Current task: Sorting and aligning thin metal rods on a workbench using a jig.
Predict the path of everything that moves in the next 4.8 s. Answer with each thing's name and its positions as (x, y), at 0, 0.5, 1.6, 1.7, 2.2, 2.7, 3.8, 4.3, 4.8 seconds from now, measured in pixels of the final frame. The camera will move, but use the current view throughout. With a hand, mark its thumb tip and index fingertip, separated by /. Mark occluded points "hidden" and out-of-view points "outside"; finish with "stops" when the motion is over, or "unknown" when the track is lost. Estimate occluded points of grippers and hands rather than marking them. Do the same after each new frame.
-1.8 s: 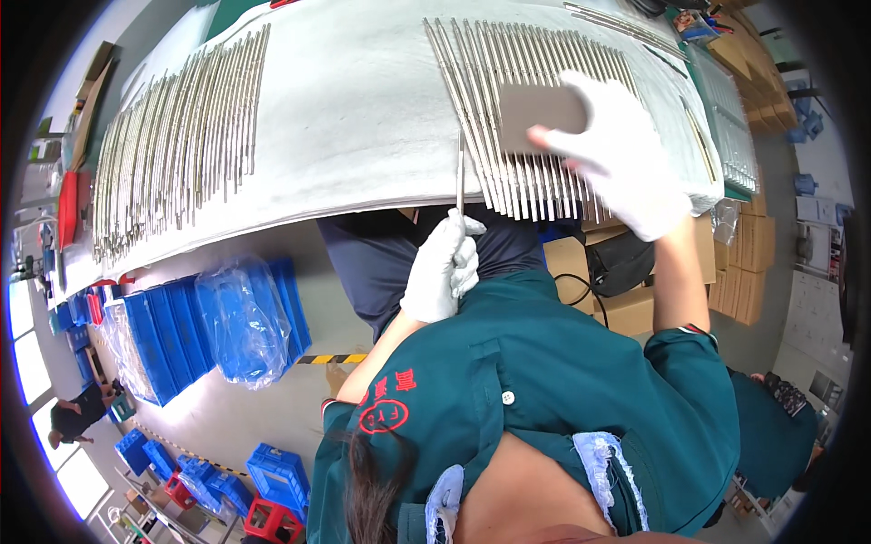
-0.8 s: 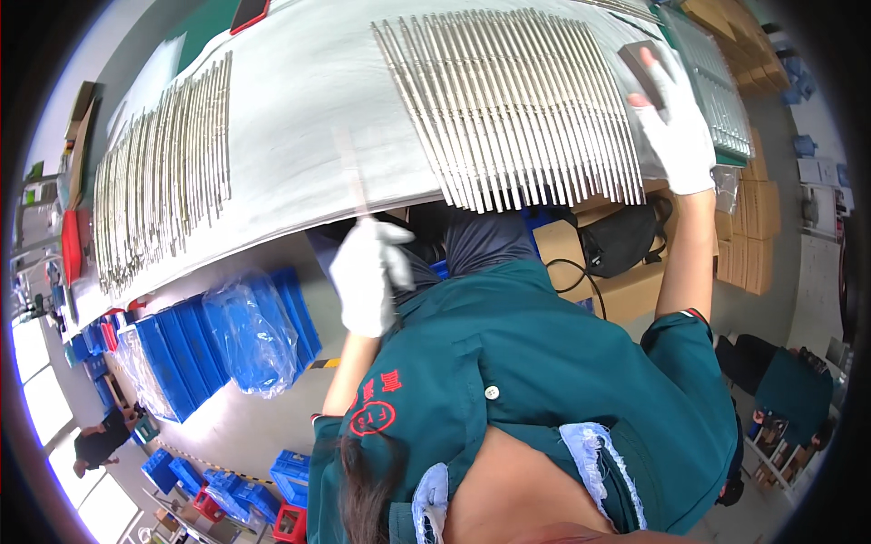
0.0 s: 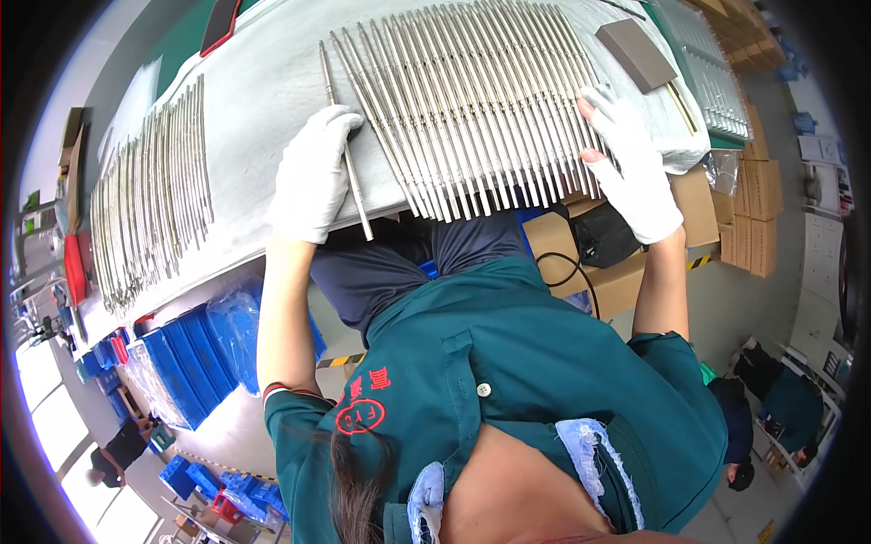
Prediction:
thin metal rod: (344, 143) (372, 141) (335, 153) (335, 153) (337, 152) (326, 150) stops
row of thin metal rods: (479, 109) (479, 109) (467, 113) (467, 112) (467, 111) (450, 117) stops
left hand: (341, 142)/(355, 120) (379, 114)/(384, 86) (397, 131)/(392, 78) unknown
right hand: (586, 153)/(581, 105) (471, 269)/(454, 265) (490, 236)/(472, 238) (517, 265)/(485, 260) (510, 124)/(480, 79) (524, 82)/(493, 30) (587, 184)/(587, 89) (559, 224)/(552, 111) (556, 199)/(553, 144)

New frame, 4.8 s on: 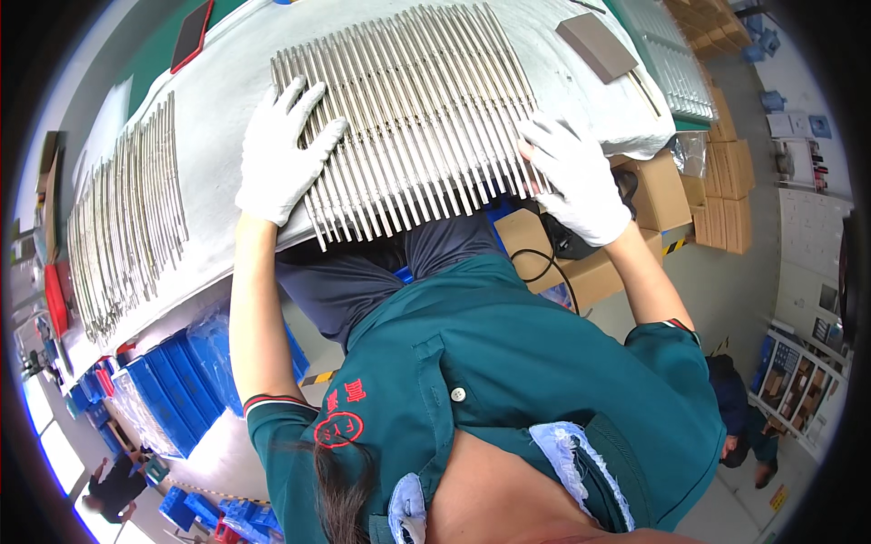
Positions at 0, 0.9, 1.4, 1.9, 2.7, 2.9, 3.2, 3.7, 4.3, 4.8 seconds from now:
grey-brown sanding block: (596, 48) (596, 48) (603, 44) (356, 126) (299, 144) (303, 147) (285, 139) (273, 148) (361, 126) (330, 140)
thin metal rod: (514, 109) (384, 201) (327, 246) (331, 247) (335, 239) (336, 241) (339, 233) (343, 231) (344, 243) (342, 240)
row of thin metal rods: (415, 120) (398, 106) stops
left hand: (339, 125)/(316, 86) (376, 218)/(399, 230) (313, 239)/(345, 249) (318, 238)/(349, 236) (334, 238)/(355, 226) (334, 238)/(355, 229) (339, 234)/(356, 227) (343, 232)/(360, 221) (333, 232)/(360, 216) (333, 231)/(357, 215)
right hand: (525, 194)/(519, 140) (554, 64)/(502, 14) (607, 66)/(614, 31) (403, 150)/(363, 114) (353, 159)/(299, 160) (358, 162)/(307, 159) (350, 156)/(297, 158) (338, 156)/(286, 160) (417, 149)/(358, 142) (380, 160)/(328, 158)

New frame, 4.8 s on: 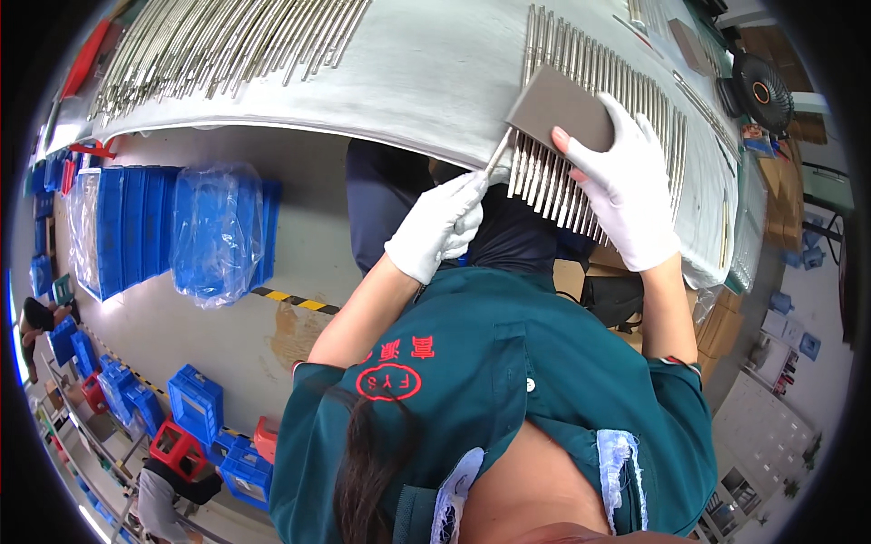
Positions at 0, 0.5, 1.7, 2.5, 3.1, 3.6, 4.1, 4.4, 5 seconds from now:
grey-brown sanding block: (561, 116) (589, 132) (581, 139) (570, 133) (546, 120) (590, 146) (558, 124) (707, 176) (706, 197)
thin metal rod: (475, 190) (474, 191) (470, 198) (471, 196) (474, 192) (474, 194) (467, 191) (464, 188) (355, 173)
left hand: (481, 179)/(498, 180) (485, 179)/(501, 181) (479, 187)/(493, 192) (490, 192)/(498, 194) (485, 187)/(495, 190) (489, 190)/(497, 185) (486, 192)/(487, 182) (479, 193)/(479, 183) (320, 130)/(347, 127)
right hand: (574, 162)/(552, 126) (605, 185)/(583, 145) (593, 194)/(579, 154) (589, 183)/(570, 148) (571, 161)/(547, 135) (602, 195)/(583, 160) (578, 173)/(562, 139) (693, 205)/(713, 175) (632, 315)/(609, 303)

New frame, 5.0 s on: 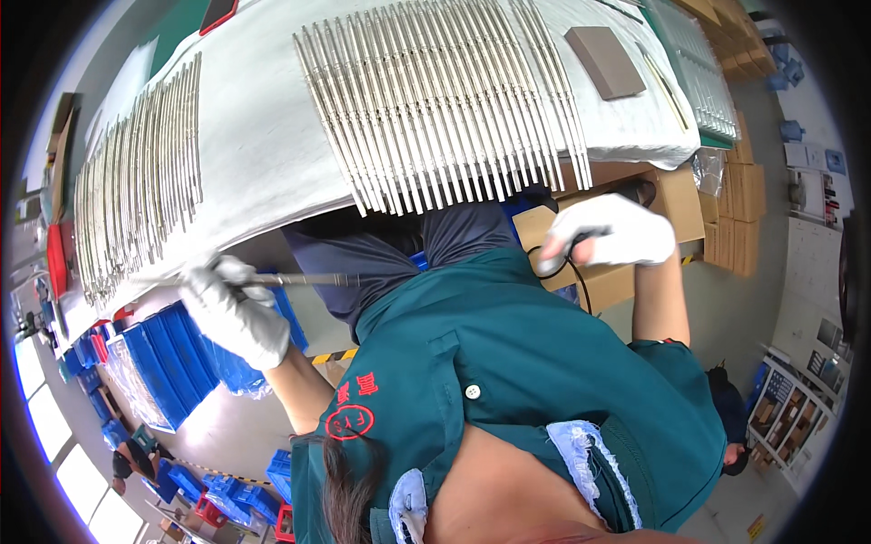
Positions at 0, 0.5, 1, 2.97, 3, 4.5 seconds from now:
grey-brown sanding block: (606, 63) (606, 63) (606, 63) (432, 88) (421, 87) (354, 110)
thin metal rod: (238, 280) (321, 148) (331, 147) hidden hidden hidden
thin metal rod: hidden hidden (478, 96) (365, 219) (366, 218) (376, 203)
left hand: (195, 274)/(218, 253) (313, 153)/(323, 127) (330, 143)/(319, 98) (350, 204)/(376, 218) (350, 205)/(376, 219) (374, 197)/(395, 206)
right hand: (574, 248)/(548, 247) (493, 191)/(487, 201) (504, 207)/(495, 228) (454, 133)/(406, 91) (447, 137)/(394, 98) (401, 133)/(334, 138)

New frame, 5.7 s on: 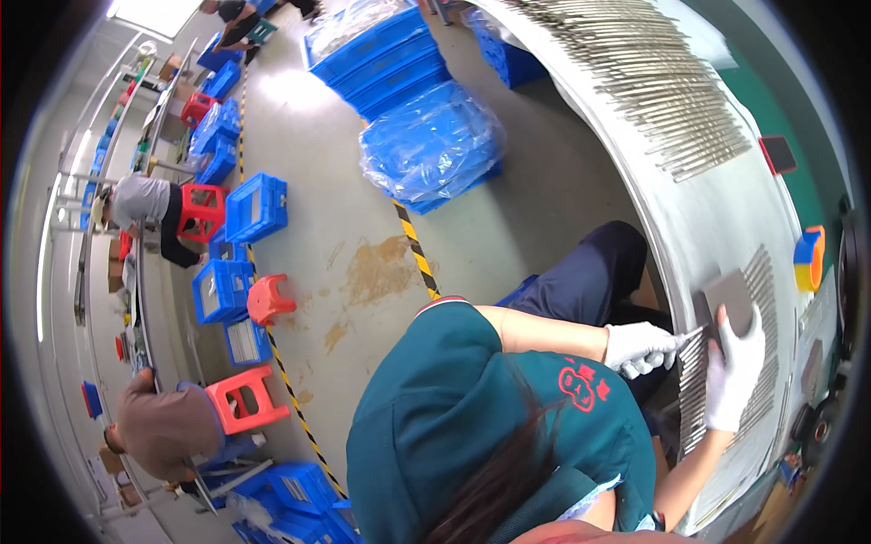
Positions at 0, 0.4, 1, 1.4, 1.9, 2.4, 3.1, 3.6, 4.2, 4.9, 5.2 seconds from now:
grey-brown sanding block: (728, 305) (720, 288) (717, 304) (719, 297) (723, 329) (720, 298) (722, 324) (727, 353) (722, 308) (724, 330) (716, 299)
left hand: (680, 338)/(663, 361) (665, 322)/(651, 347) (666, 324)/(653, 348) (666, 325)/(652, 350) (663, 321)/(649, 351) (666, 327)/(650, 354) (667, 330)/(650, 355) (665, 327)/(651, 356) (669, 329)/(653, 354) (669, 333)/(653, 354) (671, 336)/(655, 358)
right hand: (721, 350)/(727, 309) (710, 335)/(718, 299) (704, 344)/(712, 309) (708, 338)/(716, 306) (708, 365)/(716, 333) (710, 343)/(717, 309) (709, 358)/(716, 327) (710, 388)/(721, 356) (710, 350)/(717, 317) (710, 368)/(718, 334) (709, 338)/(714, 307)

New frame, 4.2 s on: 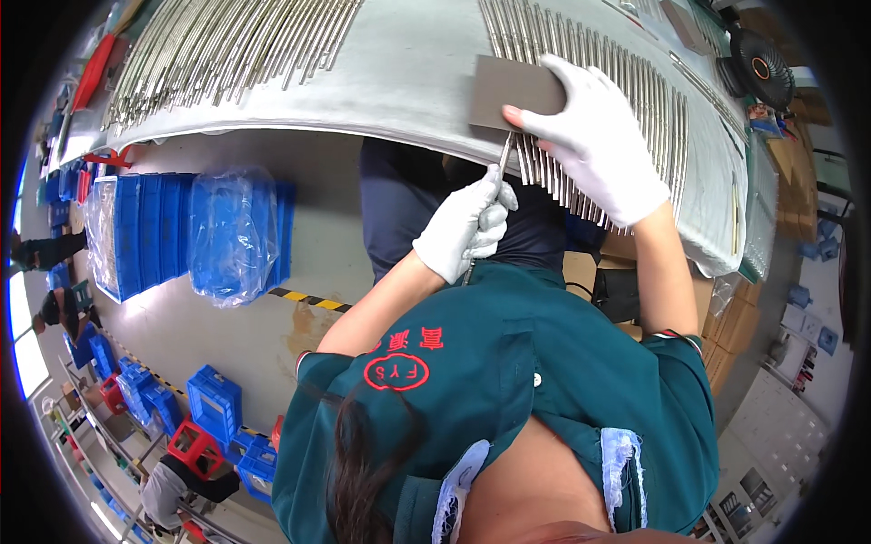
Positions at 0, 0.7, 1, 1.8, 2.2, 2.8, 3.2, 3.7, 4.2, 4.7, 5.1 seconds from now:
grey-brown sanding block: (519, 95) (547, 110) (502, 96) (537, 103) (544, 111) (553, 114) (527, 103) (509, 97) (735, 159) (556, 110) (537, 110)
thin metal rod: (495, 188) (492, 188) (494, 184) (493, 183) (493, 187) (491, 184) (491, 187) (486, 188) (482, 186) stops
left hand: (494, 169)/(504, 204) (496, 172)/(506, 202) (501, 173)/(511, 204) (496, 171)/(512, 195) (490, 169)/(513, 202) (495, 170)/(509, 192) (500, 171)/(514, 199) (493, 172)/(507, 193) (482, 176)/(497, 193) (472, 176)/(488, 196) (483, 177)/(494, 195)
right hand: (555, 139)/(519, 111) (577, 153)/(542, 121) (542, 131)/(506, 105) (571, 144)/(535, 115) (579, 147)/(543, 121) (581, 154)/(554, 126) (555, 143)/(524, 112) (544, 134)/(516, 112) (723, 177)/(741, 151) (574, 154)/(553, 121) (557, 144)/(525, 124)

